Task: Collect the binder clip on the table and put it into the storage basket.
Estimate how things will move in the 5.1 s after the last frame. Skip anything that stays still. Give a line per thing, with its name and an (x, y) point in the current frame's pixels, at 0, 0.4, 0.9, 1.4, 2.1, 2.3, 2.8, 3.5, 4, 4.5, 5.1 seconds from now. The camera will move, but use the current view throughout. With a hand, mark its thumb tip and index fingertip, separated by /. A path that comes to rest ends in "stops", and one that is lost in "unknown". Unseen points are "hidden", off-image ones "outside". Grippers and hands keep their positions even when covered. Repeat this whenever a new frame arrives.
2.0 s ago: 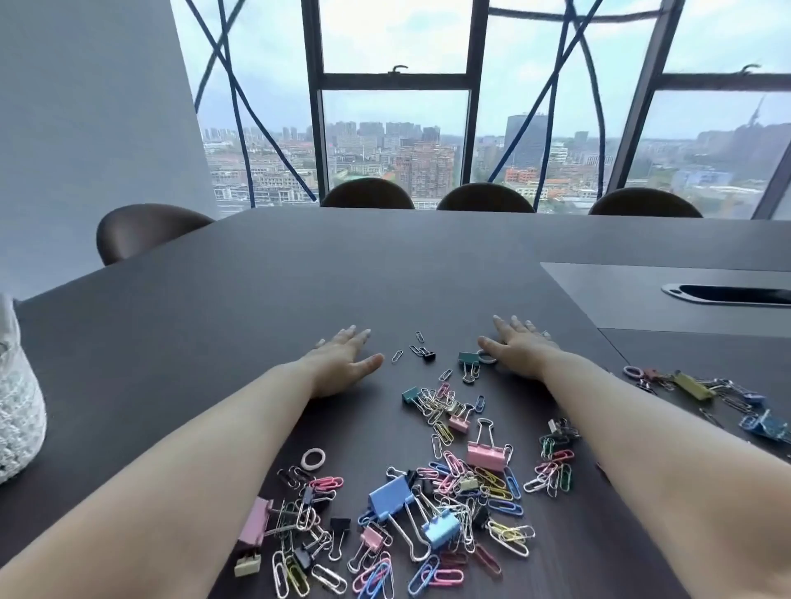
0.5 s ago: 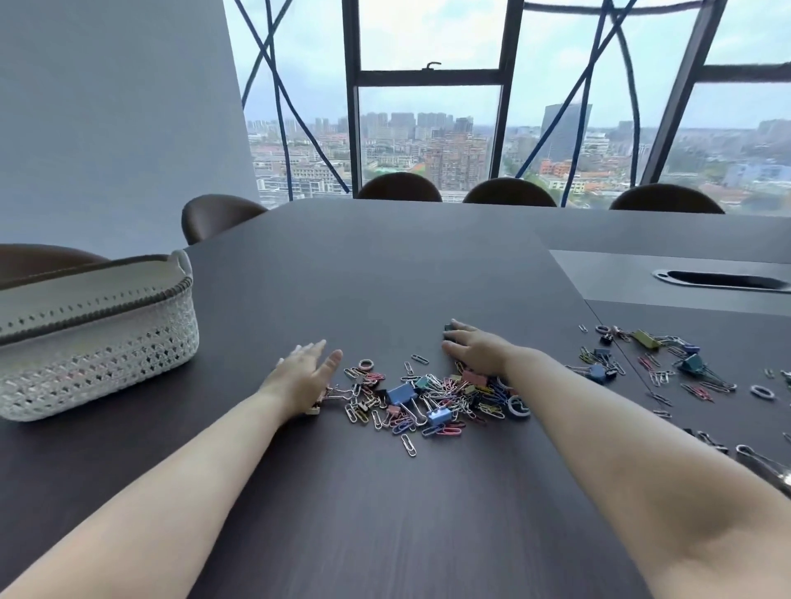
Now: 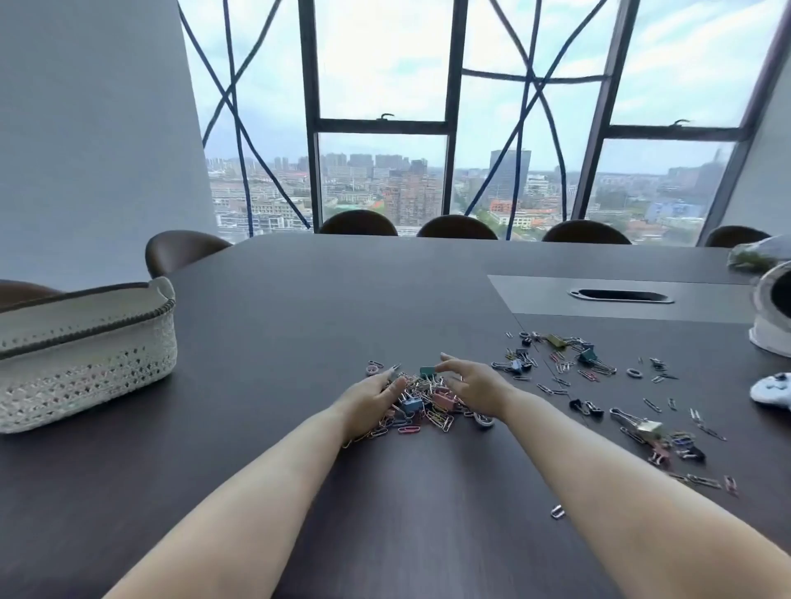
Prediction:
pile of colorful paper clips and binder clips: (423, 401) (452, 399) (462, 410) (465, 413) (494, 388) (508, 390) (527, 387) (520, 391) (512, 390) (510, 391) (513, 397)
large blue binder clip: (412, 405) (465, 412) (465, 415) (469, 418) (482, 383) (486, 382) (507, 375) (507, 377) (507, 377) (504, 380) (511, 402)
yellow binder clip: (649, 429) (624, 415) (599, 401) (594, 393) (594, 393) (594, 393) (572, 382) (569, 386) (573, 385) (574, 387) (534, 381)
left hand: (406, 382)/(396, 369) (490, 431)/(466, 387) (463, 429)/(445, 397) (476, 474)/(452, 410) (496, 403)/(467, 359) (496, 398)/(479, 362) (501, 384)/(487, 354) (495, 380)/(477, 350) (494, 378)/(472, 344) (489, 376)/(470, 351) (501, 422)/(489, 370)
right hand: (445, 380)/(433, 372) (623, 434)/(651, 408) (541, 417)/(566, 404) (528, 493)/(550, 418) (560, 374)/(585, 356) (634, 393)/(690, 396) (586, 359)/(603, 343) (549, 361)/(549, 353) (535, 333)/(541, 322) (498, 358)/(483, 352) (536, 428)/(540, 369)

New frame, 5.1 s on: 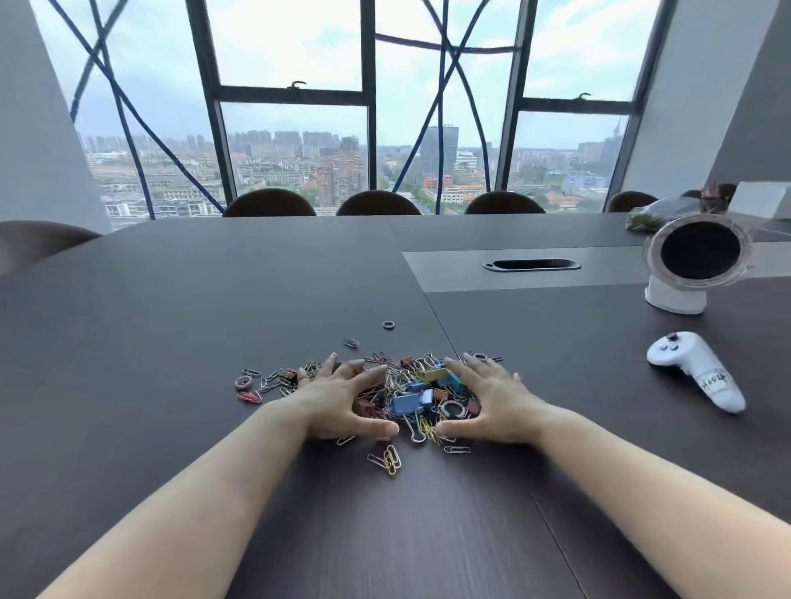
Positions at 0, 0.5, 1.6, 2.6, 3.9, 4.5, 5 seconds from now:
white woven storage basket: outside outside outside outside (47, 388) stops
pile of colorful paper clips and binder clips: (412, 395) (392, 390) (227, 422) (227, 422) (227, 422) (349, 407) (359, 393)
large blue binder clip: (407, 404) (390, 392) hidden hidden hidden hidden hidden
yellow binder clip: (433, 375) (403, 372) hidden hidden hidden hidden hidden
left hand: (396, 430)/(386, 365) (379, 395)/(364, 374) outside outside (17, 410)/outside (320, 445)/(299, 372) (344, 423)/(345, 372)
right hand: (435, 430)/(443, 358) (409, 388)/(409, 364) (46, 270)/(59, 263) outside (120, 334)/(117, 308) (391, 419)/(405, 365) (362, 411)/(377, 360)

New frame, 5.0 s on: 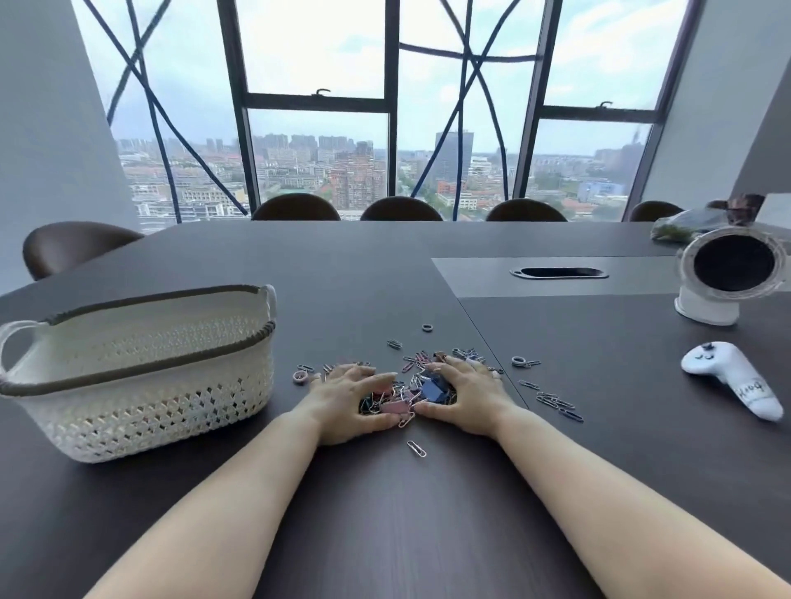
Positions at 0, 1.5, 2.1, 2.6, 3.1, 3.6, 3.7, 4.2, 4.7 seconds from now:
pile of colorful paper clips and binder clips: (410, 390) (303, 412) (303, 412) (303, 412) (303, 412) (433, 396) (432, 391) (408, 382) (409, 382)
left hand: (398, 417)/(396, 370) (202, 295)/(190, 316) (87, 327)/(85, 376) (87, 328)/(83, 377) (322, 401)/(321, 360) (419, 454)/(399, 373) (416, 432)/(401, 365) (397, 390)/(389, 375) (384, 374)/(370, 370)
right hand: (414, 406)/(424, 360) (281, 277)/(295, 279) (168, 308)/(162, 305) (175, 282)/(195, 305) (388, 352)/(381, 334) (465, 436)/(488, 370) (450, 424)/(473, 360) (420, 388)/(418, 374) (433, 373)/(447, 377)

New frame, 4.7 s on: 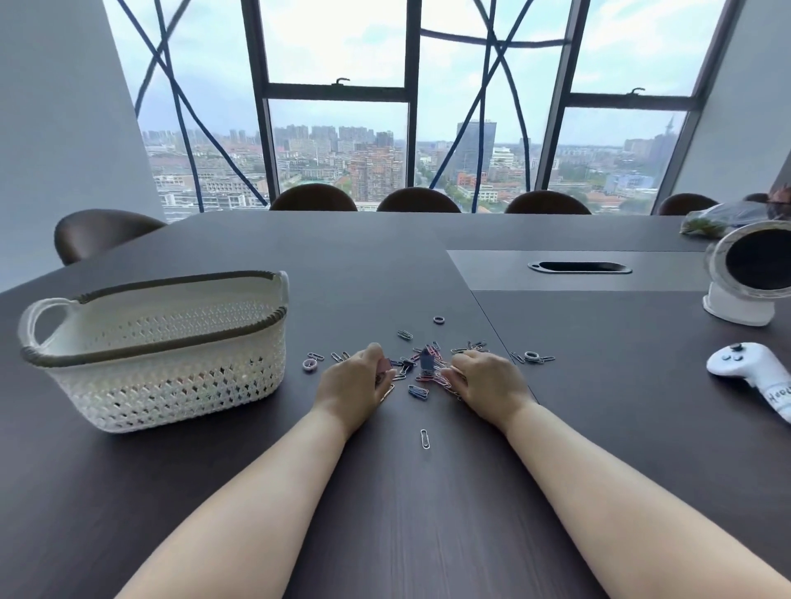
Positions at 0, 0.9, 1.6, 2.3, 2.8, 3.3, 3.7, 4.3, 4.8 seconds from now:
pile of colorful paper clips and binder clips: (418, 373) (334, 397) (334, 397) (334, 397) (334, 397) (429, 374) (429, 373) (432, 377) (435, 381)
left hand: (393, 364)/(379, 360) (206, 315)/(198, 288) (105, 295)/(93, 341) (95, 319)/(98, 351) (356, 415)/(354, 364) (411, 411)/(384, 343) (417, 382)/(409, 335) (403, 357)/(385, 325) (399, 332)/(375, 312)
right hand: (443, 365)/(457, 370) (326, 270)/(341, 292) (205, 253)/(223, 274) (201, 292)/(191, 297) (433, 381)/(441, 345) (450, 390)/(496, 337) (450, 368)/(462, 337) (425, 336)/(413, 329) (473, 351)/(469, 341)

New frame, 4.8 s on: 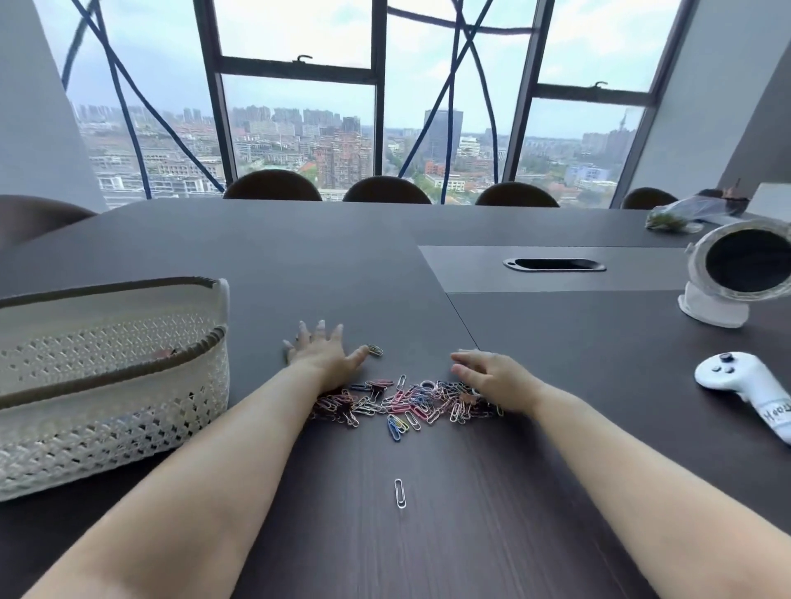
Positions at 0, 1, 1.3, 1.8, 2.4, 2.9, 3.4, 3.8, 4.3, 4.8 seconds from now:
pile of colorful paper clips and binder clips: (408, 403) (392, 404) (388, 407) (366, 413) stops
left hand: (366, 347)/(339, 323) (398, 428)/(379, 377) (393, 419)/(366, 404) (284, 310)/(252, 331) (61, 308)/(88, 310) outside outside outside (266, 464)/(264, 405) (361, 478)/(331, 389)
right hand: (451, 369)/(446, 356) (404, 417)/(404, 370) (405, 408)/(423, 401) (331, 321)/(358, 339) (123, 267)/(171, 294) (66, 268)/(73, 303) (59, 277)/(115, 330) (112, 319)/(126, 334) (365, 410)/(366, 387) (403, 482)/(438, 385)

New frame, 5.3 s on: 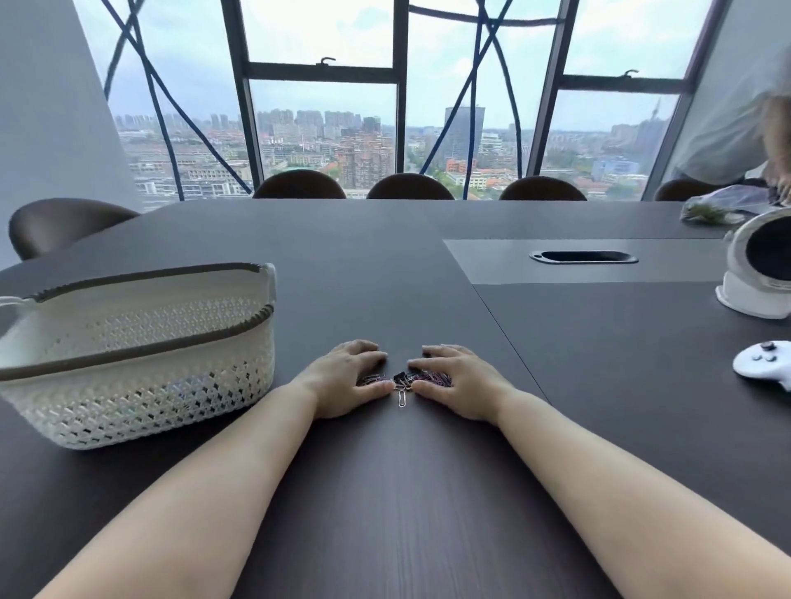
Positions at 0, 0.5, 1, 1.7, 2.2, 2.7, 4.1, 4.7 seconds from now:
pile of colorful paper clips and binder clips: (403, 382) (403, 384) (387, 395) (387, 395) (387, 395) (387, 395) (411, 389) (447, 404)
left hand: (395, 381)/(389, 350) (389, 377)/(367, 375) (377, 363)/(343, 369) (168, 300)/(167, 315) (63, 303)/(76, 352) (45, 346)/(48, 383) (395, 417)/(382, 362) (422, 416)/(424, 391)
right hand: (410, 382)/(405, 359) (416, 377)/(431, 373) (419, 352)/(433, 366) (234, 259)/(247, 274) (145, 259)/(163, 272) (146, 299)/(149, 295) (411, 413)/(431, 341) (453, 420)/(453, 370)

